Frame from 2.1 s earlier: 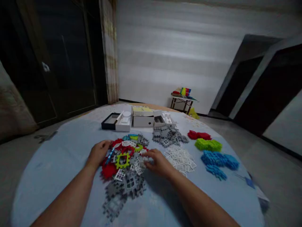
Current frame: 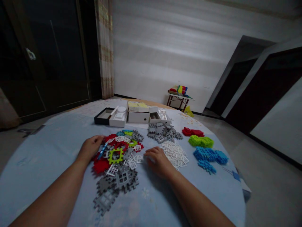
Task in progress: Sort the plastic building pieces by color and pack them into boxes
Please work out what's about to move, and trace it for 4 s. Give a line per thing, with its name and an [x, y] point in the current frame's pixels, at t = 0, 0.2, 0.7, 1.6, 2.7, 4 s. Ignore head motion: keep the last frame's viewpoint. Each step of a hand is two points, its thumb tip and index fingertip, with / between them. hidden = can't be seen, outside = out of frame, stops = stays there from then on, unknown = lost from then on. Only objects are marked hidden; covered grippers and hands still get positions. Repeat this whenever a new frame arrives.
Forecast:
white lattice window piece: [139, 159] [139, 159] [152, 150] hidden hidden hidden
right hand: [148, 160]/[143, 157] [142, 165]/[138, 160] [154, 151]/[151, 150] [131, 187]/[129, 174] [156, 142]/[155, 140] [130, 172]/[127, 169]

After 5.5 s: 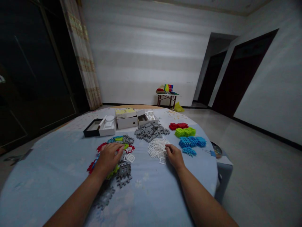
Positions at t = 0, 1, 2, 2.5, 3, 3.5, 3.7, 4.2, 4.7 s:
left hand: [124, 149]/[125, 148] [136, 152]/[134, 156] [148, 147]/[146, 140] [132, 155]/[134, 152] [136, 148]/[131, 150] [131, 140]/[129, 137] [114, 145]/[114, 142] [111, 145]/[109, 147] [132, 141]/[127, 145]
right hand: [167, 148]/[164, 146] [170, 147]/[166, 145] stops

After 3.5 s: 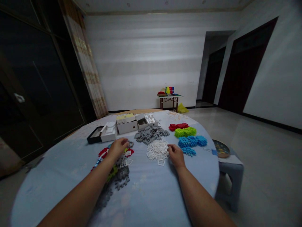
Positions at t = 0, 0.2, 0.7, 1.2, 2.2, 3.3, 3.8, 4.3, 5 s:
red square frame piece: [112, 157] [112, 157] [112, 157] [112, 157] [112, 157] [114, 156] [114, 156] [136, 135] [174, 124]
left hand: [129, 143]/[128, 141] [114, 149]/[114, 146] [110, 149]/[109, 151] [129, 144]/[125, 149] unknown
right hand: [170, 148]/[167, 146] [169, 148]/[167, 146] [169, 148]/[167, 146] [170, 147]/[167, 146] [169, 148]/[167, 147] [169, 148]/[167, 146] [170, 148]/[166, 146] [167, 147]/[163, 146] [164, 147]/[159, 145]

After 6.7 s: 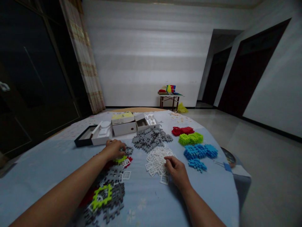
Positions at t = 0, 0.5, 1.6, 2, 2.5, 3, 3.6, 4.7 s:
left hand: [125, 153]/[126, 151] [129, 152]/[129, 150] [132, 159]/[133, 150] [137, 140]/[134, 142] [128, 140]/[126, 138] [125, 145]/[123, 140] [115, 133]/[117, 134] [121, 153]/[118, 148]

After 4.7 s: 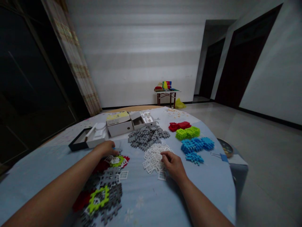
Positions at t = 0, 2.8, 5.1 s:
left hand: [118, 153]/[114, 149] [176, 139]/[169, 129] [80, 159]/[84, 160]
right hand: [164, 157]/[160, 155] [164, 159]/[158, 155] [183, 144]/[184, 140]

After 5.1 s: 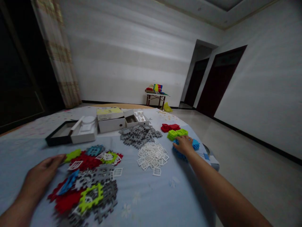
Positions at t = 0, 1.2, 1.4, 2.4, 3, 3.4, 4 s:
blue square frame piece: [69, 182] [69, 182] [69, 182] [67, 183] [138, 144] [180, 137] hidden
left hand: [65, 155]/[68, 157] [85, 155]/[90, 152] [82, 155]/[88, 152] [70, 155]/[81, 154] unknown
right hand: [175, 144]/[175, 140] [108, 182]/[104, 165] [126, 153]/[123, 144] [80, 184]/[74, 182] [141, 152]/[139, 143] [181, 141]/[179, 134] [175, 140]/[173, 134]

